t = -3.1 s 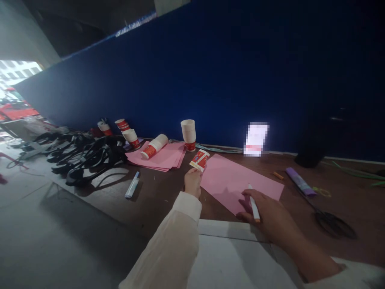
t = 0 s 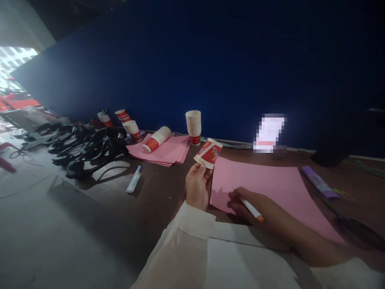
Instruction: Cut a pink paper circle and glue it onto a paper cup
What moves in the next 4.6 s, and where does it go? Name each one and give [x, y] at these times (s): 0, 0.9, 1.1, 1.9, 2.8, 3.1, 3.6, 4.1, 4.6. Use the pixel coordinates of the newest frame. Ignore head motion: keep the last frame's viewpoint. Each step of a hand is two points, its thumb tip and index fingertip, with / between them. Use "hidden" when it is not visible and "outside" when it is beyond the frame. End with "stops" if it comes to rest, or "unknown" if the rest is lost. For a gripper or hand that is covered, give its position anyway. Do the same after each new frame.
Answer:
short red and white paper cup: [208, 153] [250, 169] [247, 171] [223, 183] [220, 174] [220, 174] [222, 175] [218, 171] [218, 176]
pink paper sheet: [266, 191] [267, 195] [267, 195] [267, 195] [255, 191] [259, 193] [260, 192] [259, 190] [266, 191]
white marker with orange end: [248, 206] [271, 177] [264, 179] [248, 186] [266, 164] [260, 163] [251, 160] [258, 163] [265, 164]
left hand: [207, 161]/[204, 163] [238, 179]/[235, 186] [240, 175]/[221, 160] [227, 181]/[223, 168] [222, 170]/[218, 163] [223, 171]/[219, 163] [225, 172]/[221, 164] [221, 169]/[215, 157] [223, 174]/[220, 167]
right hand: [234, 203]/[233, 201] [246, 180]/[261, 163] [242, 184]/[256, 165] [237, 190]/[240, 178] [261, 161]/[262, 156] [257, 162]/[254, 158] [252, 163]/[245, 159] [255, 162]/[253, 162] [257, 160]/[257, 162]

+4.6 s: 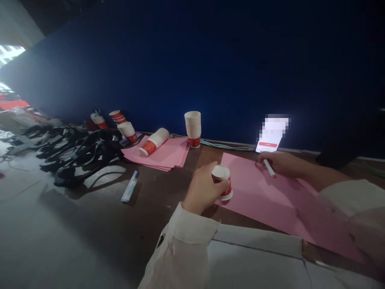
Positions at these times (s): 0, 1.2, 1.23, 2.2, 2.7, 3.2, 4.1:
short red and white paper cup: [222, 182] [231, 191] stops
white marker with orange end: [269, 167] [268, 170] [268, 170] [287, 168] [306, 167] [287, 183] [263, 205]
left hand: [228, 181]/[224, 172] [239, 197]/[239, 187] [239, 197]/[239, 187] [239, 198]/[236, 189] [240, 198]/[234, 179] [238, 187]/[235, 175] [244, 194]/[236, 183]

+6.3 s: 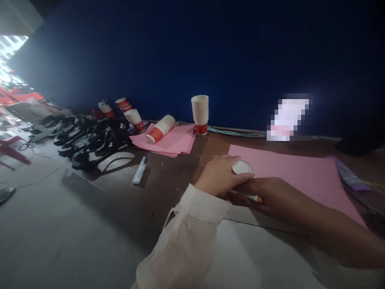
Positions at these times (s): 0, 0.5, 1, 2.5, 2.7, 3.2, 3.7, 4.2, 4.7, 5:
white marker with orange end: [249, 196] [249, 196] hidden [274, 189] [275, 187] [279, 183] [279, 179] [277, 175] [270, 170] [266, 162]

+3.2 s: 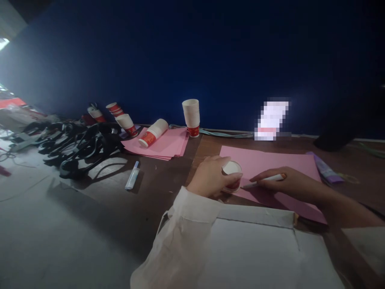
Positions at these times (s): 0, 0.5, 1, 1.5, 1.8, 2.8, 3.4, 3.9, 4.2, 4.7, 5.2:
short red and white paper cup: [231, 175] [231, 175] [231, 174] [231, 175] [231, 175] [232, 174] [231, 174] [231, 174] [231, 174] [231, 174] [207, 155]
white marker with orange end: [266, 180] [266, 177] [264, 173] [258, 168] [254, 162] [232, 151] [221, 152] [214, 152] [212, 154] [236, 141] [271, 160]
left hand: [243, 175]/[234, 169] [243, 174]/[235, 168] [243, 175]/[235, 166] [244, 175]/[235, 166] [242, 175]/[235, 168] [241, 175]/[237, 162] [239, 175]/[235, 165] [240, 174]/[234, 167] [240, 174]/[234, 165] [238, 173]/[230, 162] [211, 150]/[202, 144]
right hand: [255, 180]/[251, 182] [256, 177]/[251, 179] [253, 173]/[250, 175] [246, 167]/[244, 171] [240, 166]/[240, 170] [223, 164]/[228, 163] [218, 164]/[219, 163] [216, 167]/[215, 166] [214, 170]/[213, 167] [231, 144]/[234, 144] [267, 154]/[273, 158]

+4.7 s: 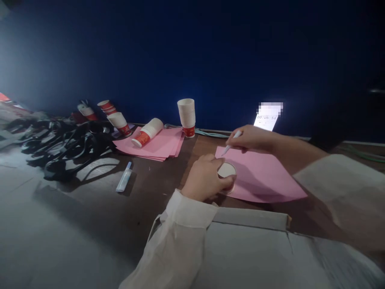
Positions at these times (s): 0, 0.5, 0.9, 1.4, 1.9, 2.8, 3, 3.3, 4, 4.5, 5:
short red and white paper cup: [226, 176] [202, 156] [197, 153] [197, 156] [197, 156] [197, 156] [197, 156] [197, 156] [167, 143] [199, 154] [200, 155]
pink paper sheet: [256, 174] [256, 174] [256, 174] [256, 174] [256, 174] [256, 174] [256, 174] [256, 174] [256, 174] [256, 174] [266, 178]
white marker with orange end: [232, 142] [266, 162] [247, 174] [239, 182] [236, 185] [267, 166] [288, 162] [289, 163] [280, 167] [280, 167] [312, 161]
left hand: [233, 175]/[225, 164] [206, 151]/[197, 145] [205, 153]/[192, 143] [210, 180]/[212, 184] [209, 180]/[211, 186] [209, 179]/[211, 186] [212, 173]/[215, 174] [185, 147]/[183, 140] [177, 142]/[157, 141] [201, 152]/[188, 140] [238, 200]/[236, 194]
right hand: [226, 145]/[229, 145] [262, 155]/[268, 159] [243, 170]/[242, 171] [233, 183]/[227, 179] [229, 186]/[223, 183] [261, 164]/[256, 160] [280, 158]/[277, 155] [284, 160]/[279, 154] [274, 165]/[268, 159] [273, 164]/[269, 159] [304, 157]/[304, 152]

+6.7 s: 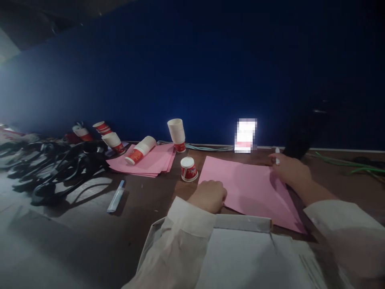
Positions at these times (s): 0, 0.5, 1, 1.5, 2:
white marker with orange end: [277, 156] [277, 150] [244, 176] [250, 176] [252, 178]
left hand: [221, 202]/[222, 202] [230, 206]/[225, 202] [234, 174]/[231, 172] [226, 169]/[225, 171] [226, 167]/[225, 169]
right hand: [274, 163]/[270, 157] [271, 155]/[269, 153] [235, 182]/[233, 174] [241, 178]/[238, 173] [256, 170]/[249, 174]

